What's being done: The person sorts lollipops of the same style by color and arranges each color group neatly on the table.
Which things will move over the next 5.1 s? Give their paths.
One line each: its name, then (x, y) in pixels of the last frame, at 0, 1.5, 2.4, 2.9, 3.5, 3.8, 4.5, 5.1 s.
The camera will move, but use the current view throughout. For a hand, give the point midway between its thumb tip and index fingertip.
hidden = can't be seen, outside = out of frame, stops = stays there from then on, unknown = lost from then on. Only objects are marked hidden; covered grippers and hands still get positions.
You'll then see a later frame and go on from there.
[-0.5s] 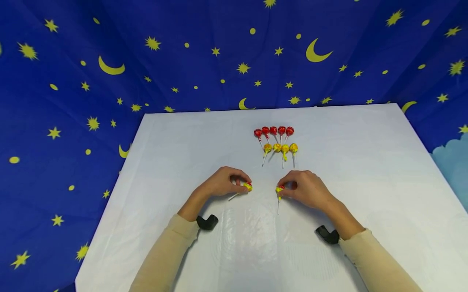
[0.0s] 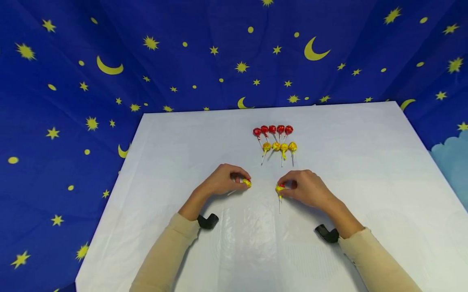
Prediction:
yellow lollipop: (247, 184) (256, 148) stops
yellow lollipop: (280, 191) (280, 191) (280, 190) (280, 191) (290, 172) (300, 155) (300, 148) (299, 148)
left hand: (247, 184) (256, 148) stops
right hand: (277, 190) (278, 190) (278, 190) (278, 190) (289, 171) (299, 154) (299, 146) (298, 146)

